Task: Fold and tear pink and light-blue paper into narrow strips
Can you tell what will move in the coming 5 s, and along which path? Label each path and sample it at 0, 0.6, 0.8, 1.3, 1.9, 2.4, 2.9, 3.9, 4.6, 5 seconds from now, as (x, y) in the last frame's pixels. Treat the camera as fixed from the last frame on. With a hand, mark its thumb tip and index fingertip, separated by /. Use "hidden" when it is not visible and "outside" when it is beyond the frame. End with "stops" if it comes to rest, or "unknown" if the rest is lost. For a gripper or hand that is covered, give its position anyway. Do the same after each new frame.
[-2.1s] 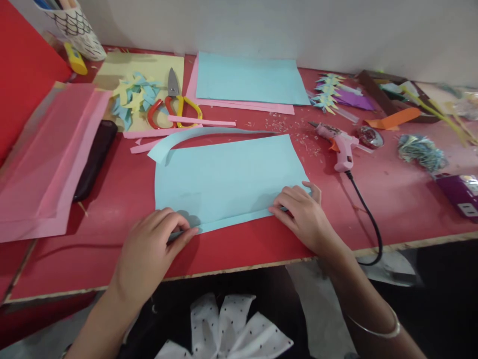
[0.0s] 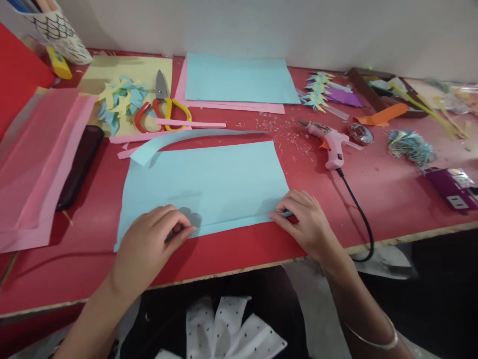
light-blue paper sheet: (205, 191) (206, 190) (206, 189) (205, 189) (203, 189) (204, 188) (209, 183) (212, 217) (220, 214) (218, 213)
left hand: (194, 225)/(183, 233) (225, 242)/(235, 219) (266, 270)/(272, 225) (238, 279)/(250, 225) (218, 279)/(230, 226) (205, 275)/(220, 225) (213, 256)/(220, 215) (192, 234)/(185, 228) (213, 216)/(207, 221) (178, 214)/(177, 230)
right hand: (272, 211)/(280, 218) (287, 207)/(296, 218) (287, 206)/(296, 216) (287, 206)/(297, 218) (241, 271)/(233, 231) (279, 244)/(273, 209) (264, 226)/(254, 207) (282, 203)/(273, 214) (229, 215)/(236, 220) (244, 214)/(253, 220)

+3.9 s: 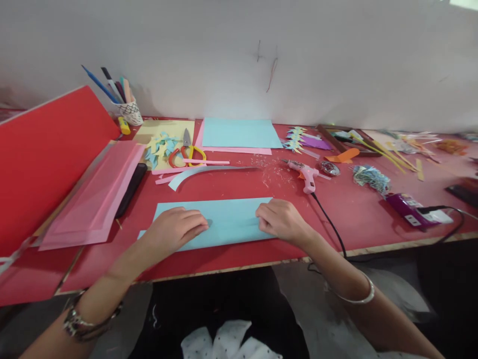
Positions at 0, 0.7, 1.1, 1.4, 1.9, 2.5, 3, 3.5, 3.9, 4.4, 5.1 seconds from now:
light-blue paper sheet: (220, 221) (225, 219) (224, 217) (236, 226) (231, 233) (214, 217) (216, 210) stops
left hand: (210, 226)/(201, 230) (222, 217)/(217, 225) (201, 215)/(197, 229) (153, 216)/(153, 229) (237, 226)/(225, 235) (205, 224)/(197, 231) (212, 228)/(217, 232) (207, 240)/(205, 250) (173, 243)/(168, 258) (191, 241)/(184, 248) (166, 241)/(174, 237)
right hand: (267, 213)/(262, 222) (231, 220)/(236, 225) (241, 216)/(248, 224) (268, 211)/(271, 219) (243, 221)/(244, 227) (292, 209)/(291, 221) (252, 230)/(254, 238) (251, 235)/(255, 242) (251, 235)/(258, 241) (225, 238)/(228, 242) (268, 224)/(269, 226)

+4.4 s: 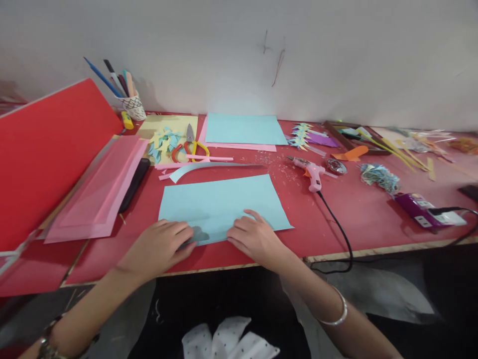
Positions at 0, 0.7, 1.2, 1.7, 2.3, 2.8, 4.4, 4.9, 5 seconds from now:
light-blue paper sheet: (220, 207) (219, 210) (218, 208) (218, 206) (228, 225) hidden (224, 167) stops
left hand: (194, 238)/(187, 245) (169, 237)/(177, 233) (188, 244)/(196, 232) (216, 231)/(217, 234) (218, 225)/(205, 231) unknown
right hand: (229, 235)/(231, 240) (272, 222)/(272, 225) (273, 228)/(266, 220) (240, 231)/(241, 227) (260, 216)/(259, 228) (294, 197)/(286, 199) unknown

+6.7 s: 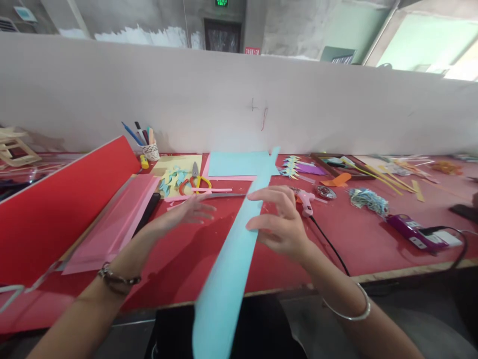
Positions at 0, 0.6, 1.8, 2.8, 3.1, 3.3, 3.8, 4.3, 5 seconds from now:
light-blue paper sheet: (235, 254) (237, 244) (213, 279) (194, 260) (195, 256) (204, 267) (220, 285) (219, 286) (218, 282)
left hand: (196, 194)/(215, 196) (224, 204)/(223, 198) (227, 198)/(225, 206) (182, 184)/(182, 192) (175, 182)/(173, 190) (190, 186)/(189, 194) (228, 205)/(229, 211) (230, 207)/(229, 213) (230, 198)/(227, 209)
right hand: (249, 222)/(244, 233) (243, 205)/(246, 200) (227, 208)/(236, 208) (232, 246)/(241, 249) (254, 274)/(256, 277) (238, 232)/(244, 242) (226, 204)/(234, 209) (229, 204)/(236, 210) (230, 200)/(233, 210)

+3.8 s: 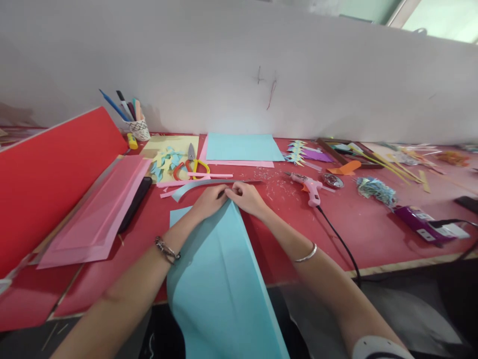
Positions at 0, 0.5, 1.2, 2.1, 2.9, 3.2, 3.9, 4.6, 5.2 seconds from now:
light-blue paper sheet: (221, 277) (220, 278) (219, 275) (222, 274) (221, 275) (219, 270) stops
left hand: (230, 192)/(231, 198) (232, 194)/(231, 201) (232, 185)/(229, 197) (228, 185)/(224, 196) (230, 184)/(225, 195) (222, 181)/(218, 191) (226, 184)/(221, 194) (220, 181)/(215, 191) (220, 181)/(217, 191)
right hand: (227, 191)/(236, 197) (230, 192)/(238, 198) (231, 187)/(236, 198) (231, 184)/(234, 195) (230, 189)/(235, 202) (230, 192)/(231, 203) (225, 192)/(235, 205) stops

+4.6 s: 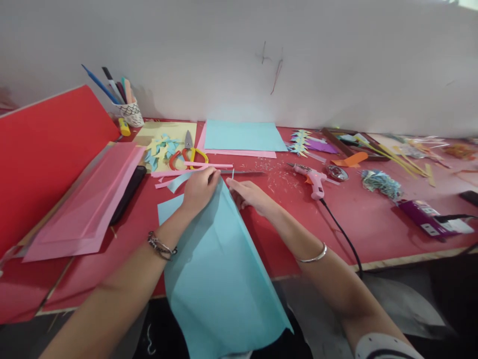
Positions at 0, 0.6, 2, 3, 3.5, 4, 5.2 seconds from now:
light-blue paper sheet: (217, 261) (217, 264) (212, 261) (209, 259) (208, 255) (226, 237) (228, 261)
left hand: (219, 172)/(214, 182) (219, 172)/(216, 183) (212, 168)/(212, 177) (205, 166)/(205, 175) (197, 160)/(197, 168) (192, 168)/(194, 162) (218, 240)/(219, 220)
right hand: (223, 180)/(229, 199) (223, 192)/(232, 201) (225, 193)/(231, 202) (224, 195)/(230, 207) (227, 197)/(234, 206) (241, 183)/(244, 191) (219, 204)/(221, 205)

